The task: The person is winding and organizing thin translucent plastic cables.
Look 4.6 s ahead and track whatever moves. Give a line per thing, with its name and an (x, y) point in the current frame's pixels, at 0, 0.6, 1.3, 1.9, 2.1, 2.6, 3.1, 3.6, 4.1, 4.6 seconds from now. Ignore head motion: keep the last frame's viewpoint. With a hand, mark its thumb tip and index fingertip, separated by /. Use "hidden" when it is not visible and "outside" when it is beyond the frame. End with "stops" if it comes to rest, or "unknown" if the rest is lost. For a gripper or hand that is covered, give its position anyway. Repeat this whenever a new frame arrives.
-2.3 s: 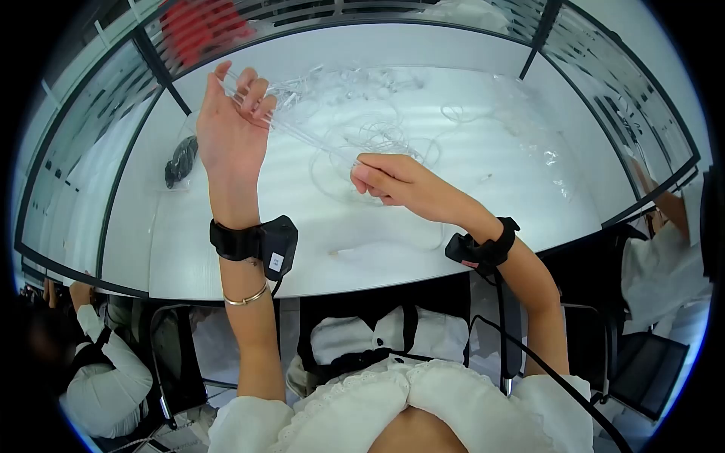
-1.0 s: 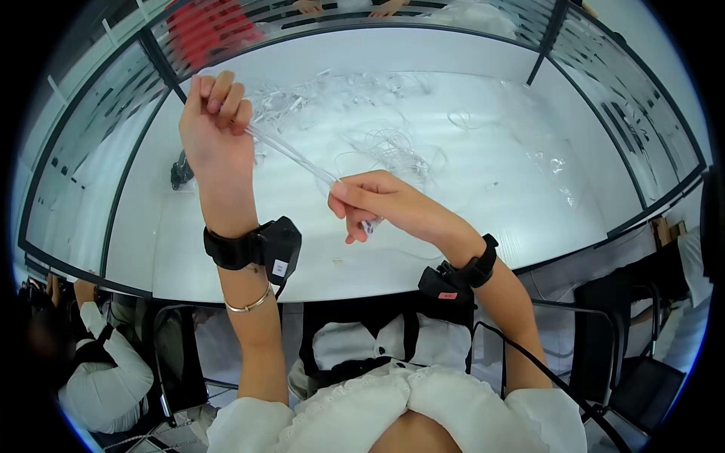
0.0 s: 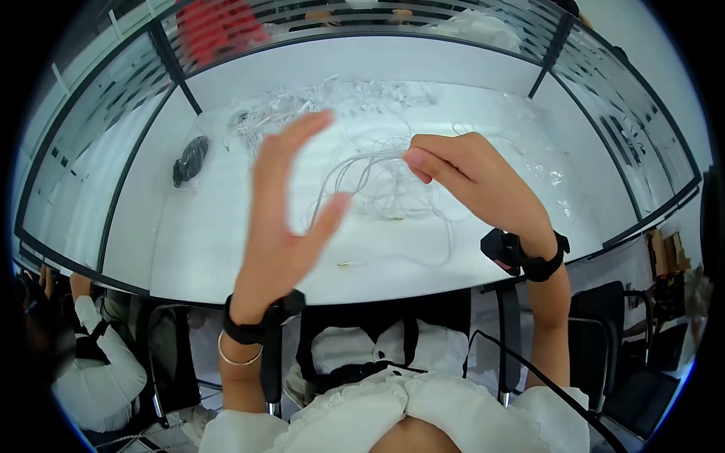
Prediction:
white wired earphones: (362, 162) (426, 179) (422, 211) (410, 199) (409, 194) (366, 143) (354, 161) (382, 177) (390, 174) (344, 158)
left hand: (341, 197)/(326, 123) (373, 202)/(353, 240) (367, 254)/(358, 278) (352, 224)/(344, 242) (356, 208)/(336, 233) (377, 160)/(371, 181) (359, 150)/(371, 169) (385, 176)/(405, 166) (389, 185)/(393, 186) (352, 152)/(361, 163)
right hand: (414, 155)/(436, 171) (480, 146)/(497, 175) (471, 179)/(480, 201) (471, 174)/(475, 190) (467, 155)/(474, 181) (389, 161)/(389, 167) (377, 205)/(375, 190) (405, 157)/(400, 152) (400, 121)/(394, 106) (378, 187)/(362, 174)

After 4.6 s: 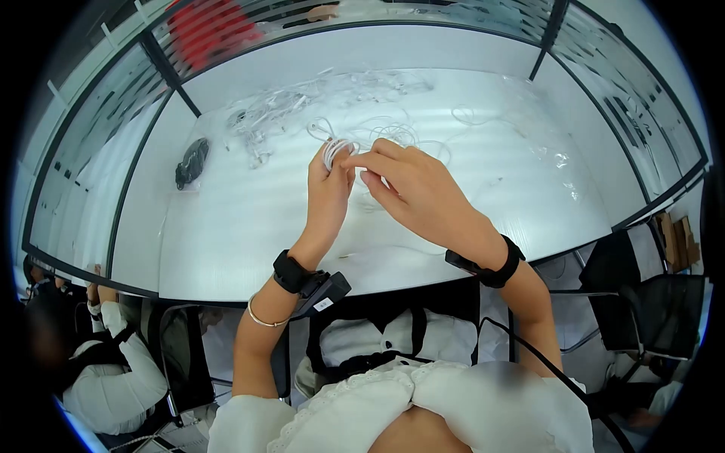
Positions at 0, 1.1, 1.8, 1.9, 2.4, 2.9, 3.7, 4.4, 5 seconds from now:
white wired earphones: (336, 151) (339, 137) (344, 135) (348, 136) (348, 144) (349, 151) (354, 156) (358, 150) (365, 153)
left hand: (346, 144)/(355, 154) (348, 147)/(364, 147) (351, 140)/(370, 150) (353, 141)/(367, 152) (335, 132)/(346, 155) (334, 133)/(350, 151) (337, 134)/(349, 160) (348, 147)/(347, 139) (344, 143)/(349, 149)
right hand: (372, 178)/(355, 166) (352, 145)/(352, 141) (356, 140)/(356, 135) (358, 141)/(360, 135) (355, 152)/(357, 147) (354, 164)/(362, 158) (362, 164)/(370, 163) (367, 154)/(377, 161) (377, 154)/(378, 160)

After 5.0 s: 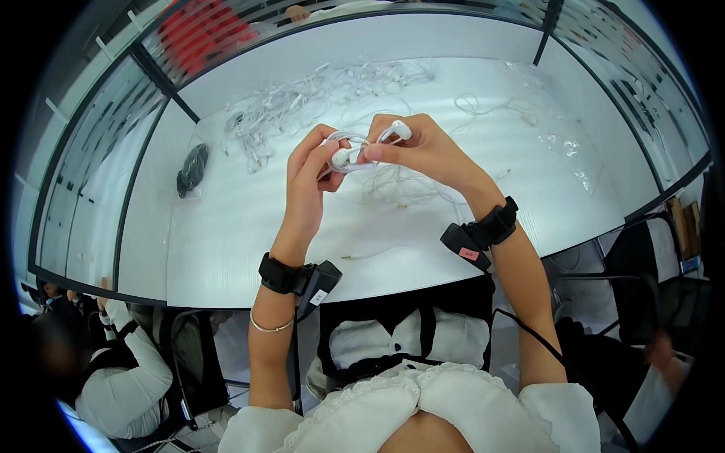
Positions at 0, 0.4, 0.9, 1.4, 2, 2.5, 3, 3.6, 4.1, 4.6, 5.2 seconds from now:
white wired earphones: (356, 151) (356, 158) (382, 124) (405, 116) (396, 129) (414, 122) (395, 133) (303, 118) hidden hidden hidden
tangled bunch of white earphone cables: (391, 181) (391, 181) (391, 181) (391, 181) (391, 181) (391, 181) (391, 181) (391, 181) (391, 181) (386, 163) (372, 145)
left hand: (333, 141)/(340, 147) (340, 139)/(352, 145) (367, 145)/(377, 166) (375, 155)/(384, 170) (387, 174)/(389, 168) (385, 166)/(388, 173) (396, 171)/(406, 159) (296, 83)/(313, 89) (286, 62)/(264, 49) (343, 87)/(346, 76) (341, 124)/(335, 123)
right hand: (367, 152)/(371, 158) (366, 182)/(369, 178) (393, 96)/(387, 110) (440, 71)/(429, 83) (403, 93)/(397, 107) (437, 74)/(427, 85) (398, 101)/(395, 108) (403, 138)/(371, 111) (384, 135)/(371, 135) (403, 138)/(403, 132) (419, 95)/(410, 93)

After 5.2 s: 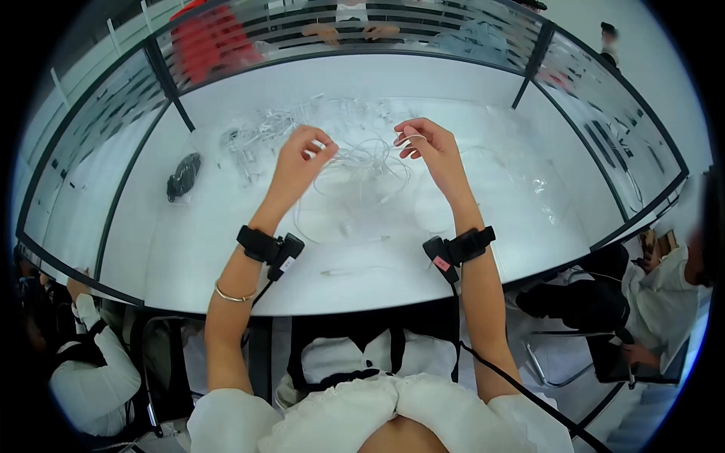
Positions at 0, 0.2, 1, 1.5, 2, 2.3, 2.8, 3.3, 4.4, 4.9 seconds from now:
tangled bunch of white earphone cables: (365, 172) (345, 179) (364, 175) (368, 146) (380, 172) (384, 178) (382, 172) (352, 163) (343, 177) (351, 170)
left hand: (336, 152)/(330, 150) (317, 133)/(317, 135) (349, 166)/(347, 139) (278, 113)/(296, 120) (314, 142)/(323, 133) (351, 206)/(372, 141) (336, 152)/(339, 146) (283, 123)/(295, 118) (311, 147)/(305, 140) (306, 144)/(304, 136)
right hand: (406, 133)/(398, 131) (392, 182)/(375, 167) (375, 146)/(381, 141) (436, 79)/(431, 88) (425, 108)/(412, 119) (397, 136)/(376, 120) (432, 115)/(431, 94) (465, 95)/(463, 118) (417, 148)/(422, 145) (449, 100)/(451, 103)

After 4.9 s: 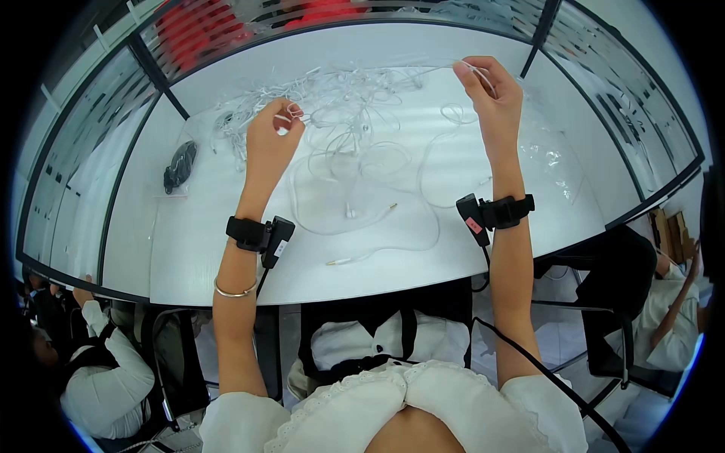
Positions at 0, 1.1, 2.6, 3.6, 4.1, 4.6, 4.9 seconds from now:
tangled bunch of white earphone cables: (349, 147) (357, 161) (354, 158) (361, 169) (360, 164) (365, 167) (360, 174)
left hand: (299, 122)/(297, 113) (327, 124)/(335, 108) (340, 133)/(341, 101) (326, 118)/(327, 99) (320, 123)/(337, 114) (359, 157)/(359, 135) (343, 143)/(346, 128)
right hand: (456, 66)/(458, 69) (358, 140)/(361, 132) (366, 149)/(361, 115) (386, 129)/(390, 120) (372, 131)/(375, 129) (377, 128)/(370, 112) (379, 120)/(364, 109)

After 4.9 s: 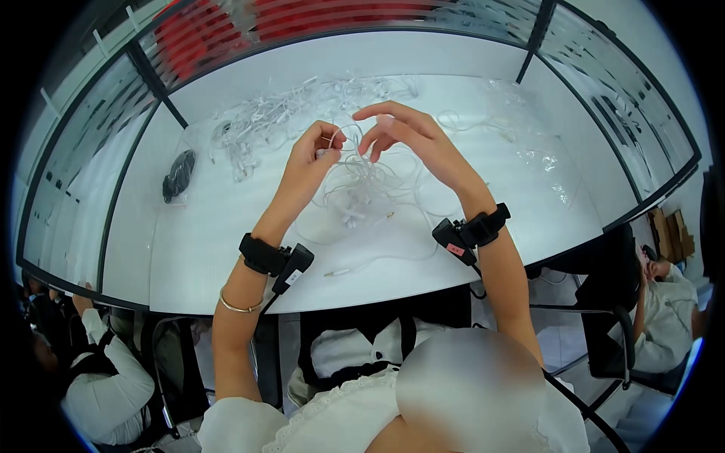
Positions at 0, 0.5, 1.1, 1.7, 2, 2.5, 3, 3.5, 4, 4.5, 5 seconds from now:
tangled bunch of white earphone cables: (358, 183) (353, 181) (352, 181) (363, 179) (367, 177) (349, 184) (355, 179) (357, 162) (336, 165) (318, 161) (331, 149)
left hand: (341, 153)/(344, 138) (330, 158)/(342, 141) (329, 157)/(341, 136) (331, 153)/(341, 143) (346, 157)/(353, 145) (332, 150)/(329, 154) (273, 80)/(272, 87) (188, 56)/(189, 61) (196, 17)/(199, 24) outside (136, 41)/(131, 55)
right hand: (376, 130)/(361, 120) (362, 157)/(365, 144) (362, 159)/(362, 149) (413, 89)/(401, 116) (437, 74)/(403, 101) (374, 150)/(369, 139) (400, 102)/(402, 101) (498, 54)/(486, 59) (469, 117)/(469, 126) (306, 143)/(312, 142) (372, 140)/(378, 129)

